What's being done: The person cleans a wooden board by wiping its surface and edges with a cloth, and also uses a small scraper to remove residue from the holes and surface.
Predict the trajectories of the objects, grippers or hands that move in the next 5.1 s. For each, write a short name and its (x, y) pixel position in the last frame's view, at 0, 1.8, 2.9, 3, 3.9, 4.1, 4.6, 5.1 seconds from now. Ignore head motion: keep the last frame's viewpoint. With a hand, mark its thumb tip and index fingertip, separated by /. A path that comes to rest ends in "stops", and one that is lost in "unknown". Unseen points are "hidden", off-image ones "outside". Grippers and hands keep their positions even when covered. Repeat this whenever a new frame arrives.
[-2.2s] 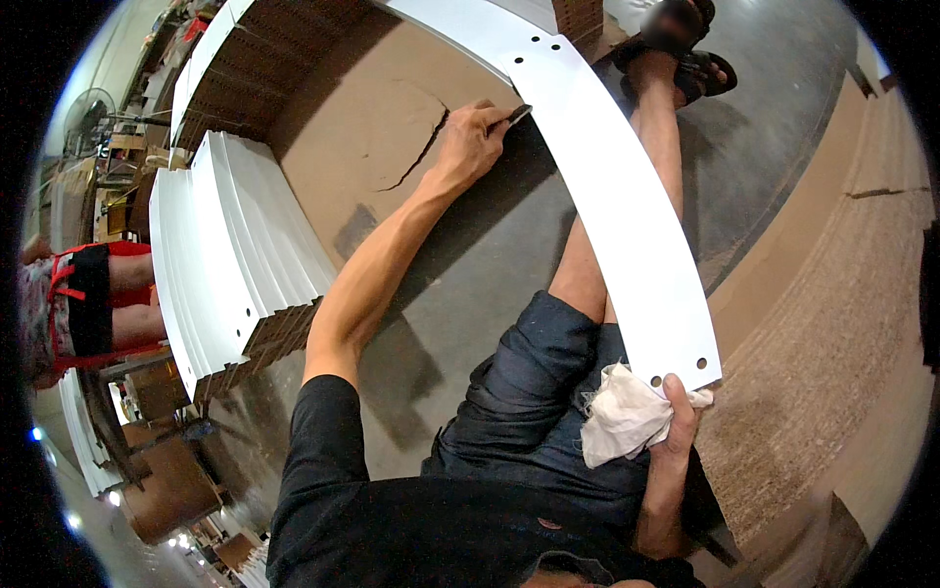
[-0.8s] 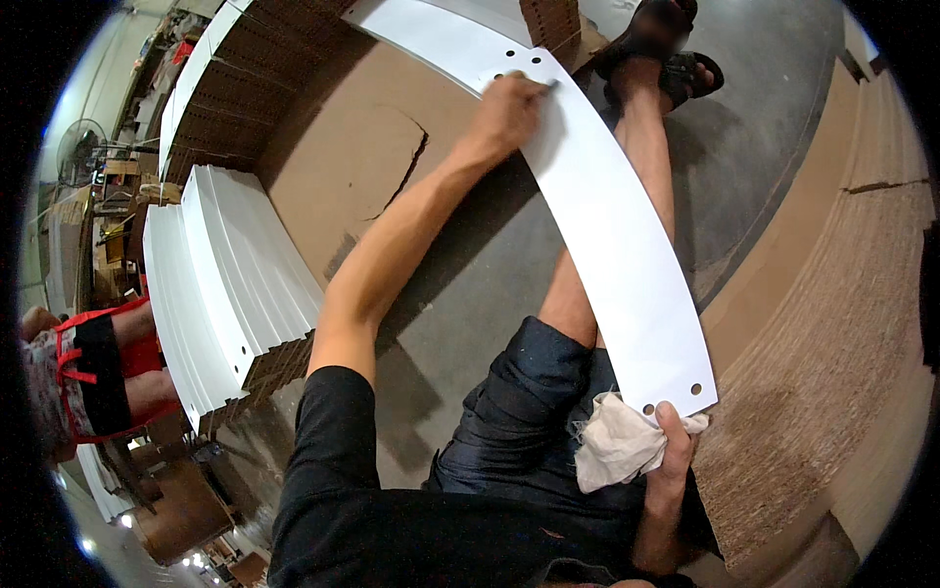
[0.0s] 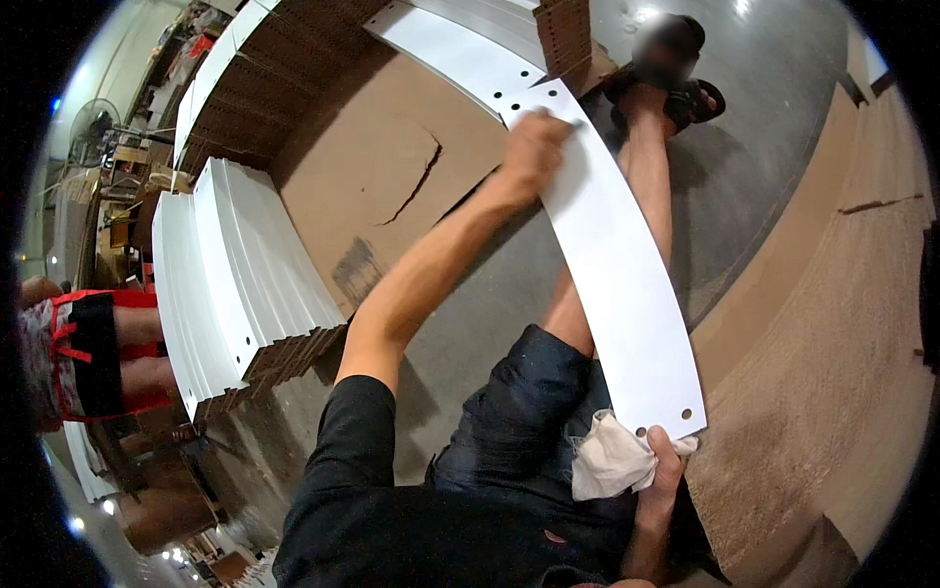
white curved board with holes: (617, 257) (333, 357) (397, 378) (387, 379) (450, 419) (440, 412) (434, 391) (468, 428)
off-white cloth: (611, 459) (458, 481) (541, 481) (538, 460) (607, 508) (597, 519) (501, 529) (568, 194)
small metal scraper blade: (571, 125) hidden hidden hidden hidden hidden hidden (451, 367)
left hand: (554, 139)/(566, 134) (391, 399)/(372, 352) (330, 399)/(343, 353) (320, 399)/(333, 354) (383, 387)/(409, 355) (367, 376)/(384, 338) (365, 380)/(441, 328) (392, 448)/(500, 383)
right hand: (656, 430)/(664, 399) (386, 456)/(377, 429) (430, 468)/(414, 452) (438, 449)/(417, 431) (582, 533)/(561, 476) (550, 529)/(552, 473) (420, 518)/(392, 507) (554, 153)/(510, 95)

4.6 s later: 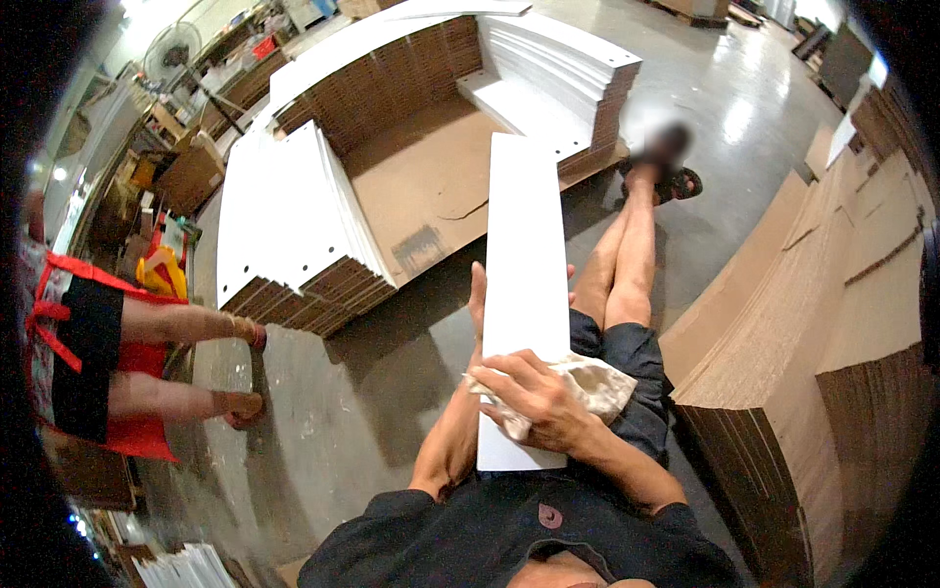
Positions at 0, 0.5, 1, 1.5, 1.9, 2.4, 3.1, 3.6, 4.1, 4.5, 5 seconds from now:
white curved board with holes: (526, 287) (568, 285) (532, 242) (612, 313) (604, 330) (445, 232) (324, 248) (323, 237) (320, 210) (320, 191) (308, 187)
off-white cloth: (580, 390) (634, 157) (633, 307) (627, 358) (622, 371) (592, 340) (597, 343) stops
left hand: (479, 266)/(540, 243) (513, 291)/(584, 266) (553, 274)/(511, 202) (522, 352)/(502, 307) (506, 378)/(495, 381) (408, 360)/(414, 364) (316, 320)/(324, 327) (336, 318)/(300, 291) (357, 298)/(349, 270) (347, 263)/(337, 236) (369, 263)/(354, 236)
right hand: (491, 406)/(480, 372) (632, 141)/(623, 117) (684, 267)/(647, 249) (635, 314)/(623, 299) (635, 325)/(627, 313) (634, 338)/(614, 318) (639, 345)/(623, 328) (640, 351)/(623, 336) (642, 357)/(627, 341) (641, 359)/(628, 341) (650, 353)/(631, 341)

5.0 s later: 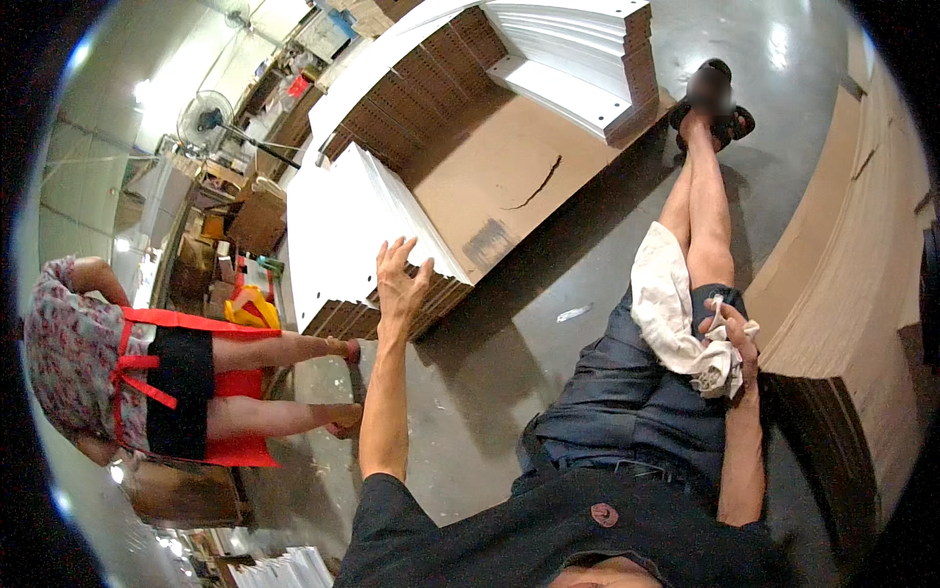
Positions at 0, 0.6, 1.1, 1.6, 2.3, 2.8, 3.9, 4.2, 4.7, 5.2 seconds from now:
off-white cloth: (680, 316) (670, 303) (673, 285) (671, 285) (668, 289) (672, 297) (668, 302) (673, 300) (677, 302) (674, 270)
white curved board with holes: (558, 93) (558, 93) (558, 93) (553, 107) (540, 126) (548, 118) (523, 140) (526, 141) (518, 154) (683, 265)
white curved board with holes: hidden hidden hidden hidden (572, 142) (567, 130) (550, 146) (553, 143) (535, 150) (535, 150)
left hand: (436, 265)/(417, 241) (601, 175)/(591, 148) (618, 146)/(604, 113) (589, 152)/(556, 142) (575, 149)/(551, 159) (607, 154)/(551, 152) (568, 188)/(535, 180) (568, 186)/(523, 179) (544, 221)/(509, 207) (647, 352)/(655, 287)
right hand: (732, 319)/(712, 307) (721, 309)/(699, 298) (716, 314)/(691, 298) (707, 317)/(686, 301) (699, 315)/(679, 299) (697, 315)/(682, 299) (692, 317)/(680, 302) (695, 315)/(682, 299) (729, 294)/(703, 288) (692, 252)/(697, 231)

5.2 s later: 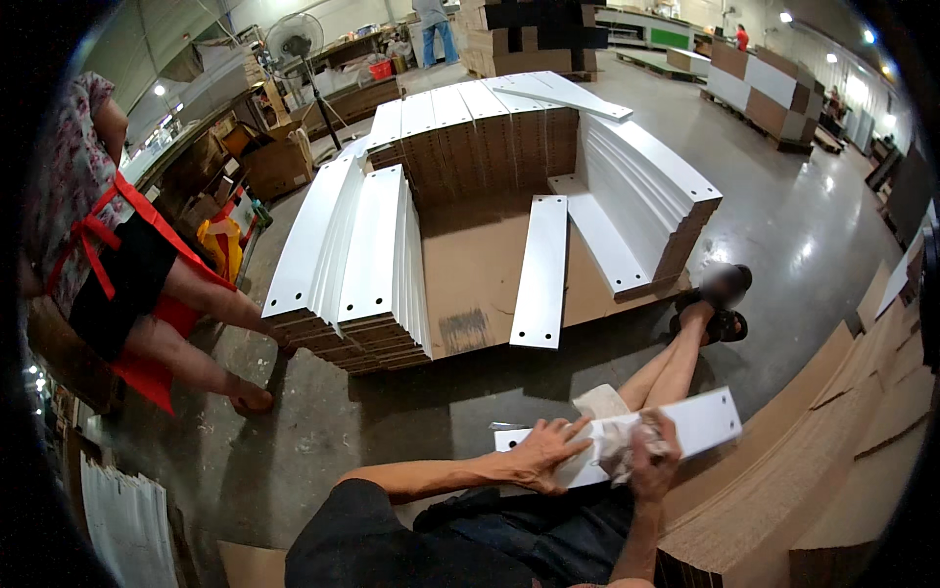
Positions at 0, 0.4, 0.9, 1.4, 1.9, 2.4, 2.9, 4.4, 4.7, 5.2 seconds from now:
off-white cloth: (614, 438) (626, 435) (630, 437) (645, 418) (526, 454) (550, 435) (514, 433) (549, 400) (545, 421) (645, 425)
white curved board with holes: (624, 441) (647, 447) (624, 447) (580, 440) (602, 437) (594, 442) (594, 438) (588, 430) (588, 431) (558, 432)
left hand: (559, 489)/(590, 441) (561, 459)/(571, 409) (525, 422)/(537, 428) (470, 398)/(480, 410) (472, 396)/(493, 406) (500, 414)/(505, 414) (512, 416)/(515, 404) (463, 385)/(488, 389) (473, 394)/(486, 394) (442, 409)/(448, 397)
right hand: (636, 431)/(649, 414) (626, 455)/(650, 434) (628, 446)/(648, 433) (643, 422)/(648, 411) (492, 456)/(514, 421) (616, 437)/(622, 408) (513, 464)/(530, 437) (544, 431)/(560, 415) (554, 443)/(565, 424) (654, 443)/(663, 433)

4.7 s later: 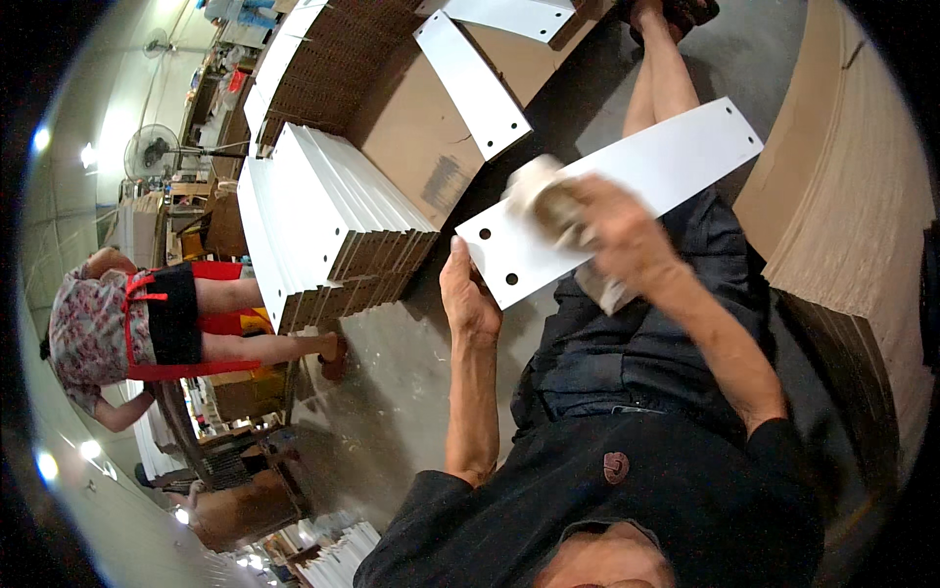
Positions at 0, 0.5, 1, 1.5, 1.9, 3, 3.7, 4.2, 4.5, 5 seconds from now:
off-white cloth: (555, 210) (682, 150) (705, 212) (750, 239) (743, 320) (748, 327) (732, 311) (723, 316) (725, 315) (730, 315)
small metal scraper blade: hidden hidden hidden hidden (531, 240) (566, 242) (502, 202) (575, 171) (572, 175) (549, 159)
white curved board with holes: (614, 191) (587, 212) (596, 204) (537, 213) (543, 185) (646, 180) (635, 177) (643, 184) (645, 183) (644, 176)
left hand: (463, 239)/(480, 227) (453, 274)/(453, 258) (461, 276)/(464, 262) (326, 262)/(332, 238) (360, 138)/(363, 137) (566, 266)/(559, 252) (525, 226)/(530, 222) (550, 192)/(559, 189) (555, 196)/(557, 189) (544, 175)/(542, 163)
right hand: (584, 227)/(579, 200) (704, 165)/(707, 149) (753, 173)/(739, 171) (782, 200)/(763, 176) (757, 261)/(731, 218) (770, 281)/(757, 268) (753, 269)/(742, 243) stops

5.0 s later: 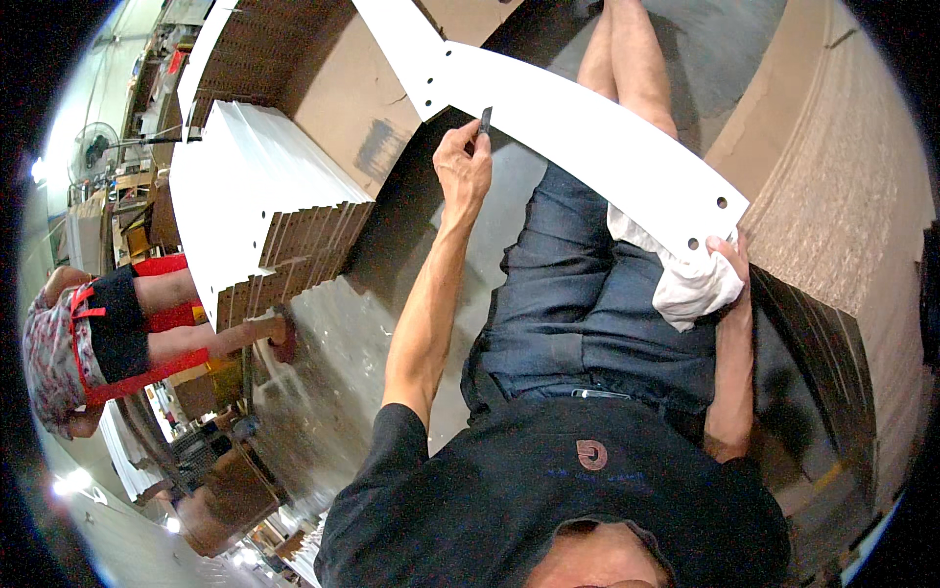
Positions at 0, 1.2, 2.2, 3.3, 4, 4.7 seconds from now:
small metal scraper blade: (485, 122) (570, 179) (613, 200) (608, 192) (645, 229) (650, 235)
left hand: (483, 137)/(481, 125) (549, 193)/(557, 174) (575, 217)/(597, 191) (576, 218)/(598, 192) (601, 245)/(628, 220) (611, 250)/(639, 226)

